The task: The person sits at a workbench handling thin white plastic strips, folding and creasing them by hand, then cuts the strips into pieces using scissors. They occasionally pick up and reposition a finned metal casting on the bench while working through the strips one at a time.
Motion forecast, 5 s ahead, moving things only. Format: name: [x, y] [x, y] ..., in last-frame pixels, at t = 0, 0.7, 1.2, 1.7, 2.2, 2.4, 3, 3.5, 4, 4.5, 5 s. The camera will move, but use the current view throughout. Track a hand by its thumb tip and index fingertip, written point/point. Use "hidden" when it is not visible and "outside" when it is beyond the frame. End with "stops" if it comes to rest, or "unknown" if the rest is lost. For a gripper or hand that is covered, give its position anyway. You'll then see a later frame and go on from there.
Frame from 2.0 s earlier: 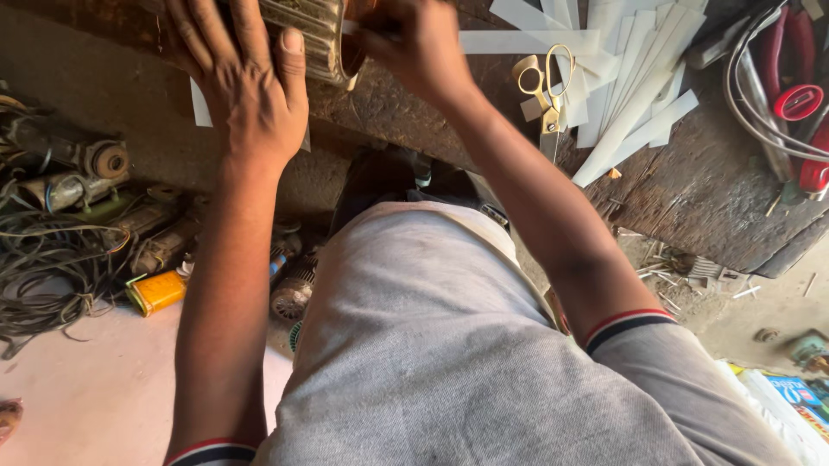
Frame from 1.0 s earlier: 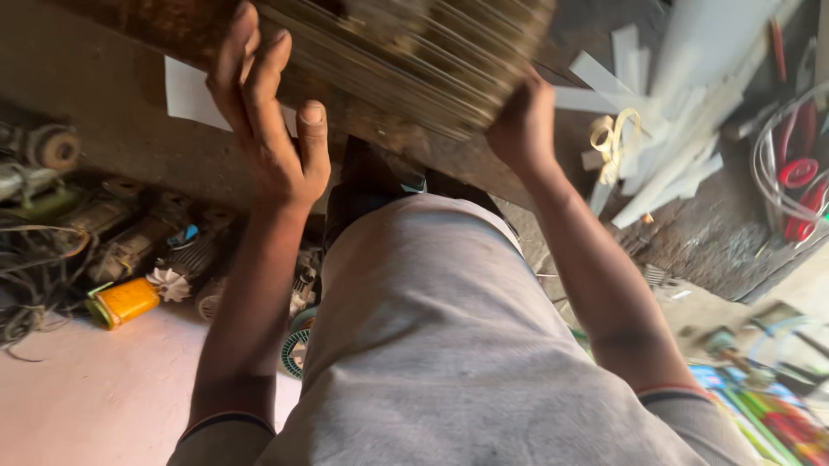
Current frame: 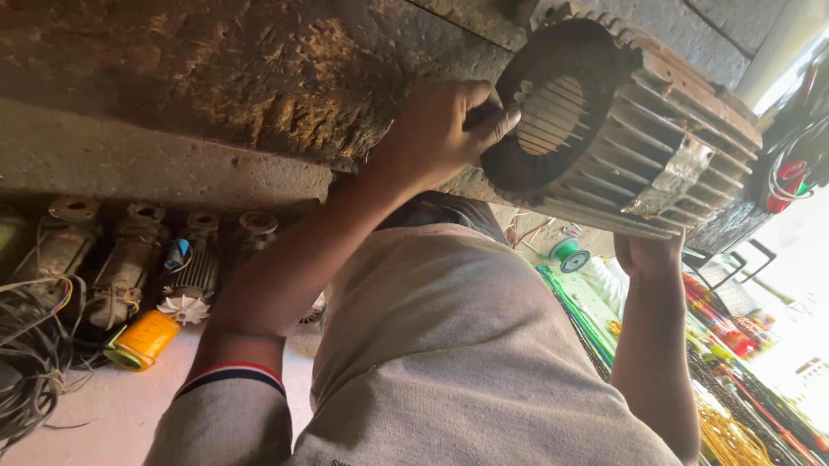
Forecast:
finned metal motor housing: [622, 132] [544, 141] stops
white plastic strip: [654, 126] [654, 126] [654, 126] [727, 169] [727, 303] [726, 306] [685, 330] [697, 300] [667, 290] [661, 309] [636, 302]
left hand: [517, 120]/[489, 128] [419, 130]/[426, 126] [632, 303]/[610, 287] [699, 310]/[704, 305] [717, 298]/[734, 299] [721, 303]/[739, 304] [721, 320]/[727, 315] [693, 301]/[717, 296] [661, 291]/[687, 289] [659, 301]/[670, 299] [654, 295]/[655, 286]
right hand: [643, 190]/[650, 170] [622, 182]/[623, 168] [678, 132]/[696, 127] [750, 181]/[761, 181] [726, 319]/[745, 319] [720, 316]/[739, 319] [723, 303]/[733, 306] [705, 292]/[714, 295] [685, 288]/[697, 287] [664, 307]/[675, 309] [648, 295]/[660, 293]

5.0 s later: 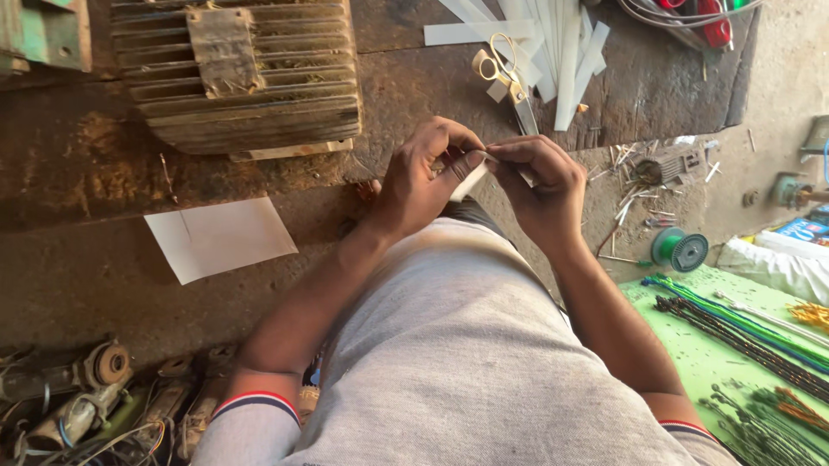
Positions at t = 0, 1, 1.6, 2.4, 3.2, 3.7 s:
brass-handled scissors: [513, 85] [481, 111] [501, 93] [537, 118] [477, 127] [506, 77]
white plastic strip: [471, 179] [409, 98] [390, 105] [477, 130] [415, 95] [397, 111]
left hand: [478, 158]/[473, 149] [449, 145]/[457, 116] [453, 114]/[469, 104] [496, 100]/[485, 96] [453, 143]/[461, 123] [470, 109]/[478, 98]
right hand: [494, 167]/[497, 155] [475, 118]/[483, 103] [490, 90]/[492, 91] [503, 111]/[504, 101] [486, 125]/[486, 111] [508, 88]/[522, 70]

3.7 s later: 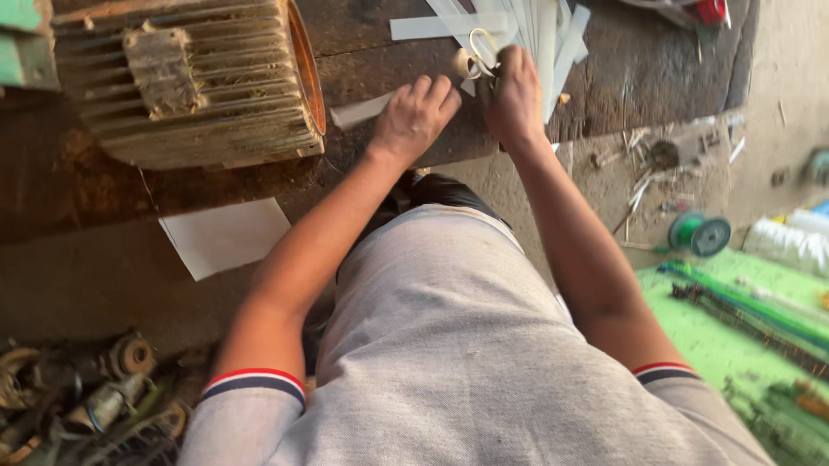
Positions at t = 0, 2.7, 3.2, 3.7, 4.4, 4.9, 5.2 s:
finned metal motor housing: [188, 78] hidden hidden [252, 90] [112, 62] [129, 62] [127, 65]
brass-handled scissors: [482, 67] [515, 50] stops

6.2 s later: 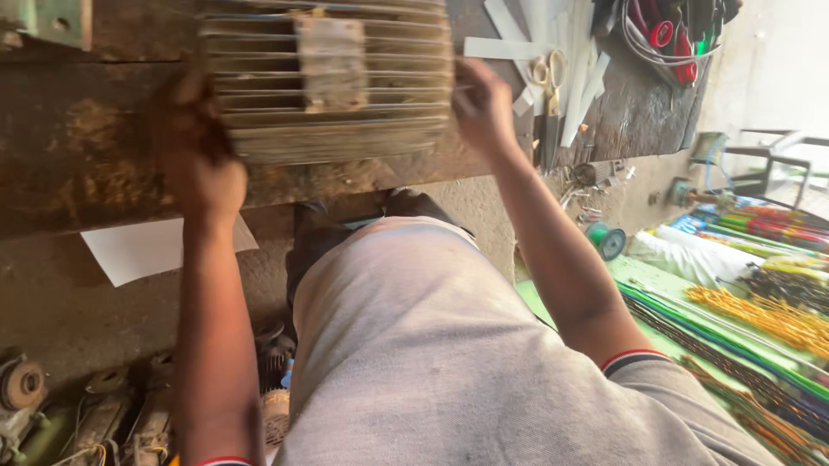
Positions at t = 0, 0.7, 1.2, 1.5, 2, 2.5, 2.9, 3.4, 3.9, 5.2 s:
finned metal motor housing: [330, 75] [292, 92] stops
brass-handled scissors: [551, 91] [551, 91] [551, 91] [551, 91] [551, 91] [551, 91] [551, 91] [551, 91] [551, 91] [522, 101]
white plastic strip: [508, 49] [538, 117] [568, 157] [592, 163] [592, 156] [583, 165] [575, 155] [604, 176] [594, 148] [431, 105]
left hand: [198, 124]/[193, 88] [546, 158]/[530, 128] [553, 160]/[560, 148] [576, 164]/[588, 153] [594, 165]/[591, 153] [577, 172]/[579, 153] [541, 185]/[545, 165] [591, 159]/[601, 151] [601, 158]/[597, 145] [465, 140]/[477, 111]
right hand: [445, 88]/[440, 61] [534, 120]/[560, 60] [582, 157]/[586, 149] [595, 178]/[605, 167] [587, 153]/[597, 149] [599, 156]/[603, 149] [598, 137]/[601, 113] [606, 174]/[616, 160] [583, 153]/[589, 143] [515, 97]/[525, 80]

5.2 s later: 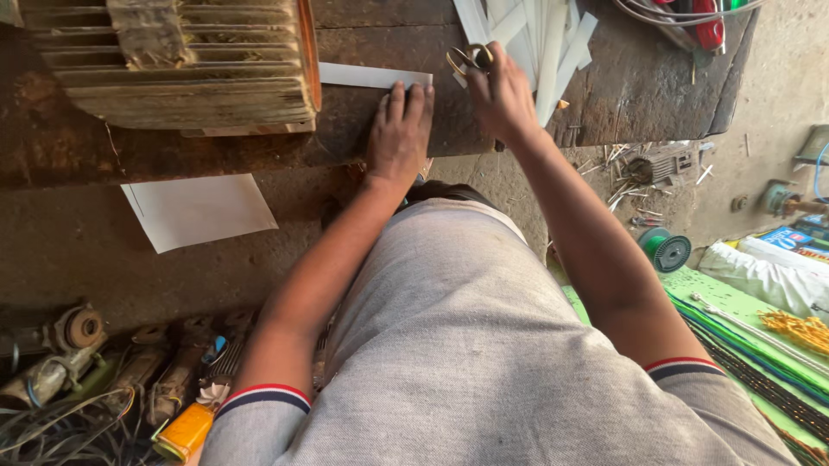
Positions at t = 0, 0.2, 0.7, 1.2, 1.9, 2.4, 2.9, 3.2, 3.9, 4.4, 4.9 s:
finned metal motor housing: [175, 54] [175, 54] [175, 54] [175, 54] [175, 54] [175, 54] [175, 54] [175, 54] [175, 54] [175, 54] [213, 85]
brass-handled scissors: [477, 71] [453, 76] [450, 79] [467, 60] [508, 104] [454, 82] [466, 117] [457, 75] [478, 73] stops
white plastic strip: [376, 78] [375, 77] [374, 77] [365, 82] [454, 135] [372, 78] [378, 80] [370, 78] [391, 94] [305, 69] hidden
left hand: [418, 117]/[428, 84] [422, 124]/[425, 97] [423, 127]/[426, 97] [423, 95]/[437, 86] [450, 92]/[444, 84] [428, 113]/[429, 102] [419, 129]/[422, 110] [419, 122]/[427, 111] [371, 85]/[373, 74] [247, 78]/[187, 57] [249, 97]/[181, 58]
right hand: [473, 67]/[484, 47] [456, 89]/[462, 73] [444, 86]/[451, 70] [449, 58]/[457, 54] [465, 93]/[475, 85] [445, 92]/[462, 81] [453, 105]/[452, 91] [457, 86]/[458, 65] [390, 114]/[386, 70] [314, 76]/[306, 60] [286, 85]/[290, 77]

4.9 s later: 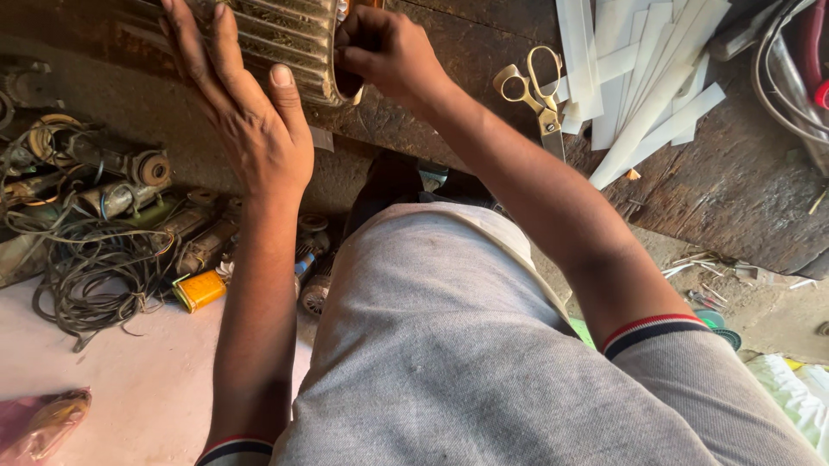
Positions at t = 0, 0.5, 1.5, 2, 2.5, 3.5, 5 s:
finned metal motor housing: [266, 36] [263, 34] [272, 31] [308, 15] [453, 12] [404, 22] outside
left hand: [275, 75]/[219, 19] [274, 75]/[219, 17] [278, 74]/[225, 17] [157, 91]/[132, 53] outside [202, 0]/[214, 9] outside
right hand: [340, 56]/[347, 48] [337, 55]/[344, 37] [355, 61]/[360, 48] [353, 65]/[361, 29] [475, 105]/[478, 85] [512, 146]/[508, 129] outside

